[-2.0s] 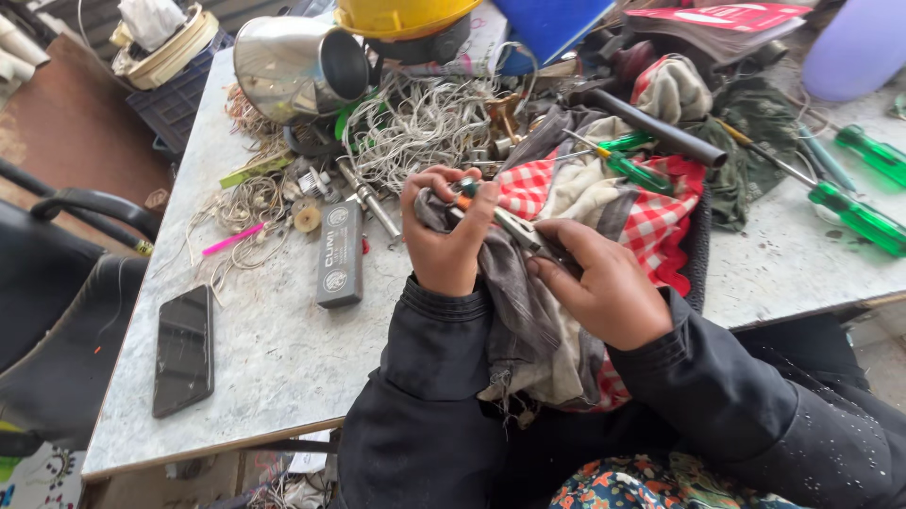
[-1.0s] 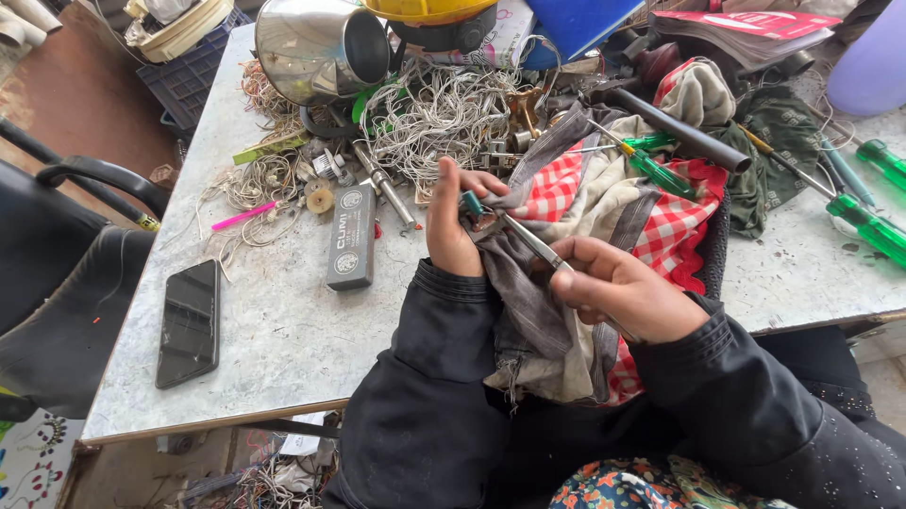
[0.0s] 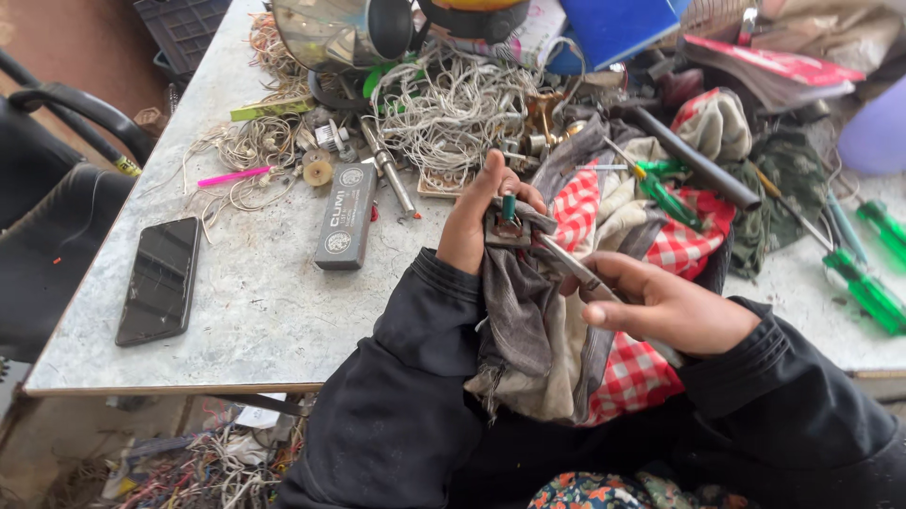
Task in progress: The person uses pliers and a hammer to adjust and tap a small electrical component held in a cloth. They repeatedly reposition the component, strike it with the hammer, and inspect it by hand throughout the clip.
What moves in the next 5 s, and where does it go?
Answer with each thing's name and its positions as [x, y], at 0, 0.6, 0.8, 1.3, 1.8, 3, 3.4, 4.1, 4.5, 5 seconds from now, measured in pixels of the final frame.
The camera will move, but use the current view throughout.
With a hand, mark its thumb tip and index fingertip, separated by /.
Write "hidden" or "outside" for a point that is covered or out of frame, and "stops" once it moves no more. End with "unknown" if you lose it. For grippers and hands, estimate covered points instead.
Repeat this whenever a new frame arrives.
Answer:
steel long-nose pliers: [595, 287] [617, 216] [612, 206] [647, 207] [624, 236] [619, 231] [607, 199] [609, 181] [613, 181] [608, 186]
small transformer with teal capacitor: [507, 223] [531, 170] [543, 163] [558, 177] [554, 171] [565, 182] [563, 185] [566, 185] [564, 197] [559, 181]
grey, cream and red checkered cloth: [606, 254] [617, 251] [625, 227] [627, 220] [633, 204] [636, 207] [628, 220] stops
left hand: [490, 154]/[510, 193] [536, 125]/[557, 142] [540, 119]/[552, 145] [563, 142]/[572, 144] [553, 135]/[571, 130] [571, 146]/[585, 138] [563, 146]/[571, 135] [566, 147]/[560, 130] [568, 158]/[560, 141] [566, 149]/[553, 128]
right hand: [587, 313]/[567, 267] [632, 208]/[587, 208] [629, 203]/[589, 208] [637, 232]/[618, 211] [646, 252]/[606, 222] [626, 262]/[602, 219] [619, 224]/[609, 185] [622, 202]/[616, 160] [633, 185]/[619, 151] [621, 209]/[608, 165]

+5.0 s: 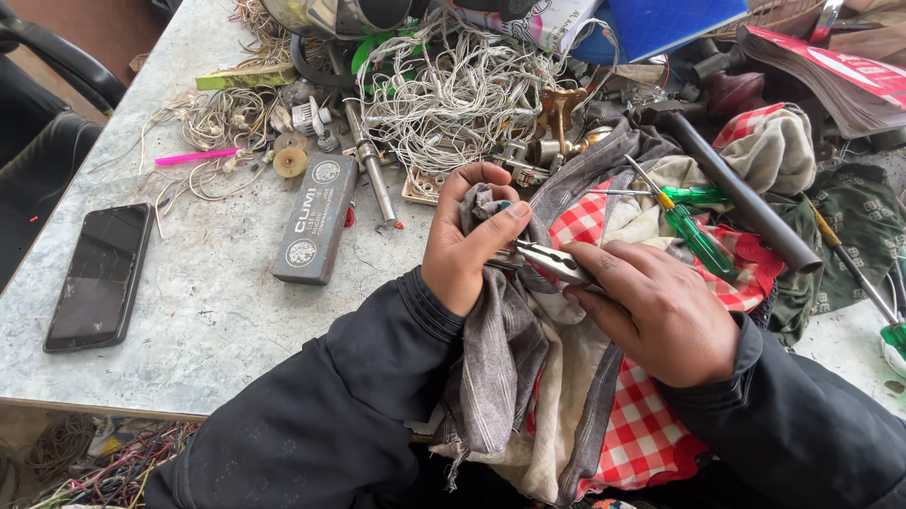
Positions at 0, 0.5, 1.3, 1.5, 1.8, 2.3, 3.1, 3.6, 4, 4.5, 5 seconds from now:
steel long-nose pliers: [566, 267] [557, 279] [556, 304] [557, 303] [555, 307] [588, 286] [569, 280] [546, 360] [599, 319] [601, 284] hidden
small transformer with teal capacitor: [505, 252] [498, 257] [516, 270] [516, 272] [519, 275] [543, 238] [519, 246] [514, 313] [548, 350] [550, 290] [561, 316]
grey, cream and red checkered cloth: [587, 325] [589, 331] [590, 348] [587, 351] [589, 354] [605, 350] [606, 341] [613, 303] [602, 336] [600, 327] [596, 350]
left hand: [517, 213]/[506, 179] [519, 221]/[512, 191] [540, 247]/[534, 218] [540, 248]/[534, 217] [538, 248]/[528, 220] [539, 283]/[543, 186] [539, 275]/[513, 248] [506, 367]/[513, 294] [541, 393]/[542, 315] [541, 326]/[532, 261] [529, 309]/[557, 268]
right hand: [580, 300]/[570, 240] [586, 315]/[567, 252] [579, 335]/[549, 278] [578, 334]/[551, 278] [573, 337]/[541, 289] [584, 313]/[575, 269] [582, 307]/[587, 279] [558, 374]/[576, 415] [590, 350]/[585, 317] [595, 305]/[593, 239] [585, 343]/[586, 304]

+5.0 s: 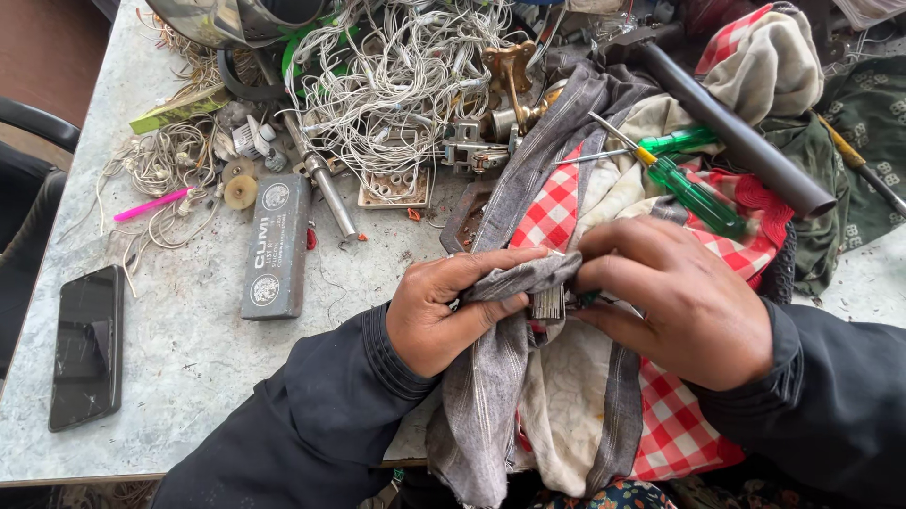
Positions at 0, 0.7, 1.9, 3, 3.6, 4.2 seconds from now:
steel long-nose pliers: hidden hidden [629, 312] [595, 275] [643, 313] [643, 313]
small transformer with teal capacitor: [552, 300] [585, 277] [576, 310] [543, 292] [551, 295] [576, 297]
grey, cream and red checkered cloth: [595, 332] [568, 337] stops
left hand: [516, 299]/[538, 249] [518, 320]/[514, 266] [556, 357]/[562, 247] [530, 323]/[508, 272] [533, 328]/[530, 267] [549, 339]/[537, 240]
right hand: [585, 321]/[578, 281] [623, 299]/[606, 268] [610, 326]/[595, 278] [579, 332]/[575, 277] [564, 363]/[554, 244] [591, 351]/[584, 250]

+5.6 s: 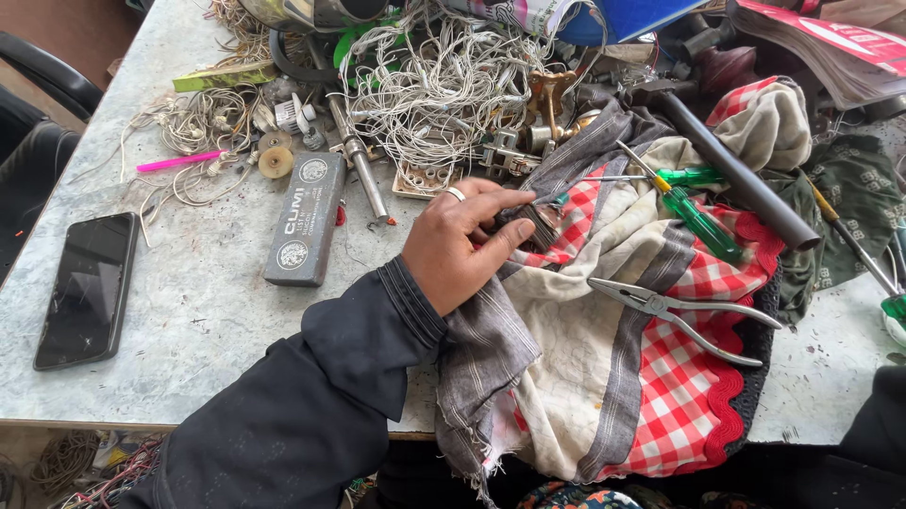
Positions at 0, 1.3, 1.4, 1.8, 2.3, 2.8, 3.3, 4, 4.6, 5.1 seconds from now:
dark claw hammer: [728, 163] [656, 175] [743, 97] [753, 137] [876, 79] hidden hidden [735, 150] [758, 294] [759, 289]
small transformer with teal capacitor: [534, 222] [529, 211] [529, 211] [529, 211] [529, 211] [529, 211] [529, 211] [529, 211] [529, 211] [504, 195]
left hand: [526, 230]/[528, 193] [442, 156]/[417, 97] [430, 144]/[407, 86] [429, 141]/[412, 86] [430, 151]/[413, 94] [421, 154]/[402, 90] [421, 157]/[401, 103] [418, 157]/[398, 100] [492, 227]/[517, 182] [497, 212]/[503, 178]
right hand: [812, 173]/[816, 151] [717, 263]/[716, 164] [779, 243]/[794, 165] [793, 276]/[799, 214] [851, 293]/[870, 213] [833, 253]/[856, 166] [799, 279]/[821, 195] [804, 308]/[797, 285] [722, 383]/[786, 302] [722, 384]/[778, 302]

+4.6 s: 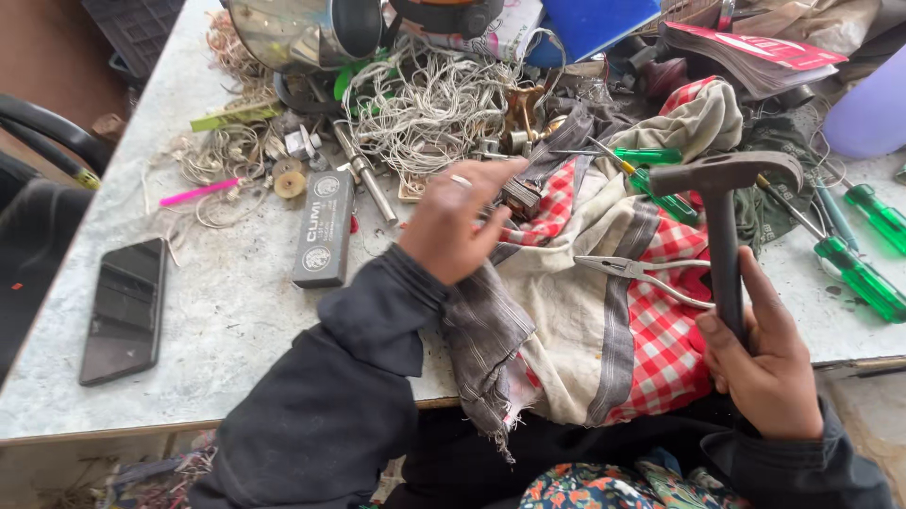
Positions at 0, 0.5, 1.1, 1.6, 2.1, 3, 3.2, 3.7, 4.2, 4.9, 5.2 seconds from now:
dark claw hammer: [722, 240] [722, 237] [901, 165] [872, 118] [847, 78] [674, 123] [634, 151] [682, 175] stops
small transformer with teal capacitor: [520, 197] [507, 178] [516, 184] [516, 184] [516, 184] [516, 184] [522, 175] [536, 173] [519, 170] [547, 207] [548, 212]
left hand: [500, 206]/[518, 163] [501, 195]/[504, 166] [479, 207]/[475, 146] [445, 184]/[432, 118] [437, 182]/[428, 113] [502, 202]/[495, 142] [519, 197]/[515, 152] [517, 202]/[522, 162] [509, 206]/[488, 168] [534, 243]/[535, 208] [533, 242]/[534, 203]
right hand: [705, 320]/[745, 246] [706, 321]/[740, 248] [800, 251]/[785, 260] [751, 207]/[768, 133] [721, 193]/[714, 200] [711, 205]/[704, 136] [690, 182]/[661, 140] [564, 206]/[546, 167] [553, 242]/[539, 186] [564, 239]/[540, 210] [566, 240]/[541, 215]

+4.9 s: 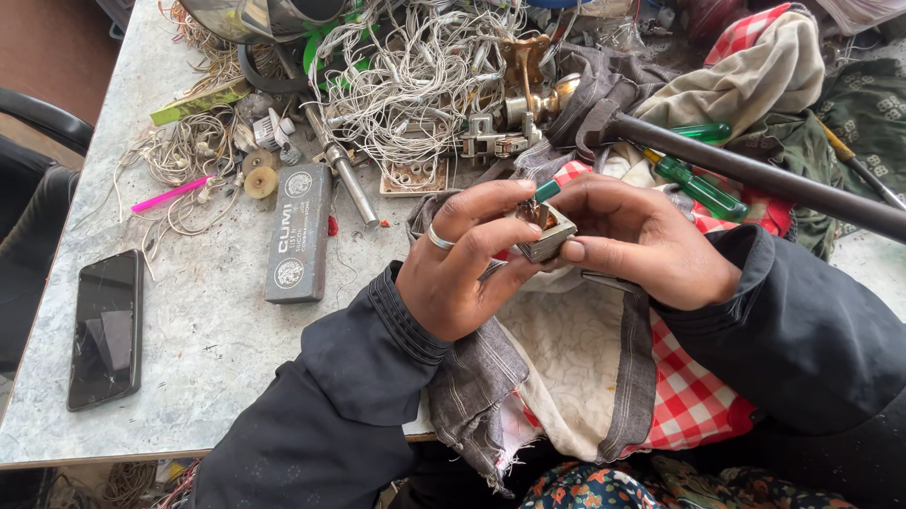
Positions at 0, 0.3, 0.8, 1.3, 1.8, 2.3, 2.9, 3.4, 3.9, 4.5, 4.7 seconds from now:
dark claw hammer: [722, 163] [722, 163] [722, 163] [722, 163] [722, 163] [722, 163] [722, 163] [676, 144] [673, 249] [678, 271] [648, 208]
small transformer with teal capacitor: [544, 228] [546, 231] [515, 210] [537, 218] [496, 191] [522, 213] [528, 211] [512, 209] [501, 184] stops
left hand: [532, 261]/[529, 227] [531, 260]/[527, 220] [511, 234]/[494, 188] [520, 239]/[532, 193] [492, 204]/[492, 163] [514, 227]/[525, 191] [516, 223]/[526, 194] [495, 230]/[504, 186] [500, 204]/[495, 160] stops
right hand: [572, 252]/[543, 212] [576, 250]/[546, 215] [578, 234]/[558, 203] [572, 241]/[572, 221] [564, 233]/[563, 205] [553, 241]/[540, 215] [556, 236]/[540, 214] [691, 165]/[698, 123] [642, 201]/[644, 133] [702, 291]/[665, 259] [671, 236]/[628, 184]

